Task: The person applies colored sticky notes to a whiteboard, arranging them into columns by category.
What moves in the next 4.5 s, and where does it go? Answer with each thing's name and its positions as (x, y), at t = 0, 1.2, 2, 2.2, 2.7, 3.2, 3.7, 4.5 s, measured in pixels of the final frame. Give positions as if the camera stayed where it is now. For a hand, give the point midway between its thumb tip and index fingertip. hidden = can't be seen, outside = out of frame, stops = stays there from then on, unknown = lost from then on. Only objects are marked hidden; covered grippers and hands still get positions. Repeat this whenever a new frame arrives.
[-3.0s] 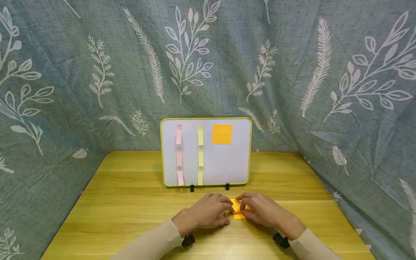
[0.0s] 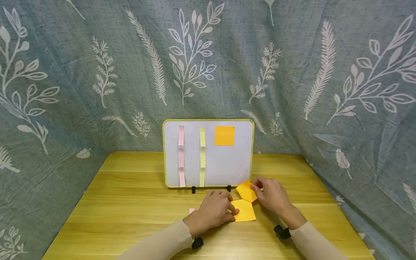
orange square sticky note: (247, 191) (241, 162) (227, 159) stops
left hand: (241, 213) (244, 215) (223, 177) (216, 161) (209, 143) (213, 140) (221, 136) (221, 136)
right hand: (256, 185) (249, 169) (234, 164) (233, 163) (231, 161) (229, 162) (228, 164) (226, 165)

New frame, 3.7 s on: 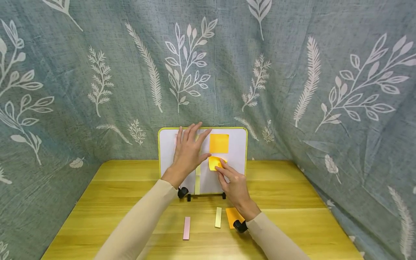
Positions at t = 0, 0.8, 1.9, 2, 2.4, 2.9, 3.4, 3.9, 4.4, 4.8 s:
left hand: (215, 142) (215, 141) (215, 141) (216, 141) (216, 142) (216, 144) (217, 147) (218, 156) (218, 170) (217, 180)
right hand: (222, 169) (220, 170) (219, 173) (221, 173) (232, 173) (237, 171) (239, 175) (241, 179) (241, 186) (239, 194)

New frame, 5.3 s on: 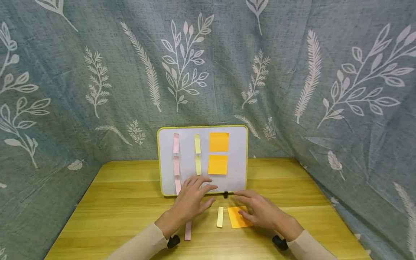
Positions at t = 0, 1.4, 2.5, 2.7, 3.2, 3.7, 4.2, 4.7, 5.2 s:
orange square sticky note: (239, 217) (239, 216) (237, 215) (237, 213) (237, 209) (238, 208) (238, 206) (238, 201) (239, 199)
left hand: (221, 191) (232, 216) (236, 215) (237, 216) (234, 215) (237, 221) stops
right hand: (239, 202) (238, 214) (241, 209) (241, 209) (242, 205) (241, 202) (241, 197) (244, 194) (245, 190)

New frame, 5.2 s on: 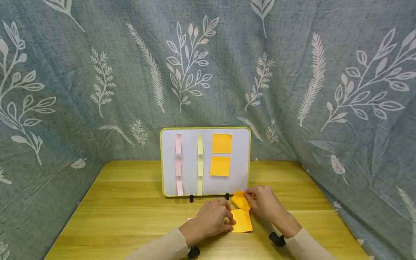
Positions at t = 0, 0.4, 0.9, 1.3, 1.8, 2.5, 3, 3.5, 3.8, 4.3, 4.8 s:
orange square sticky note: (241, 201) (241, 198) (243, 185) (235, 184) (224, 184) (220, 183) (219, 183) (219, 183) (219, 183) (219, 185) (218, 188)
left hand: (238, 224) (238, 224) (239, 224) (238, 222) (226, 206) (215, 191) (214, 190) (216, 187) (219, 188) (220, 191) (217, 194)
right hand: (247, 192) (247, 191) (249, 183) (242, 183) (233, 186) (227, 187) (226, 187) (226, 187) (225, 187) (225, 187) (222, 191)

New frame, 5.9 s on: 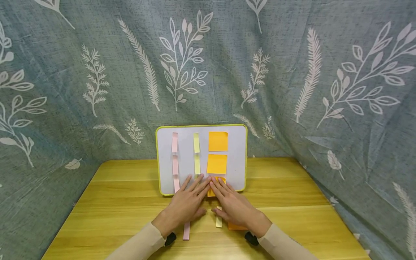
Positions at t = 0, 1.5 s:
right hand: (216, 194) (226, 192)

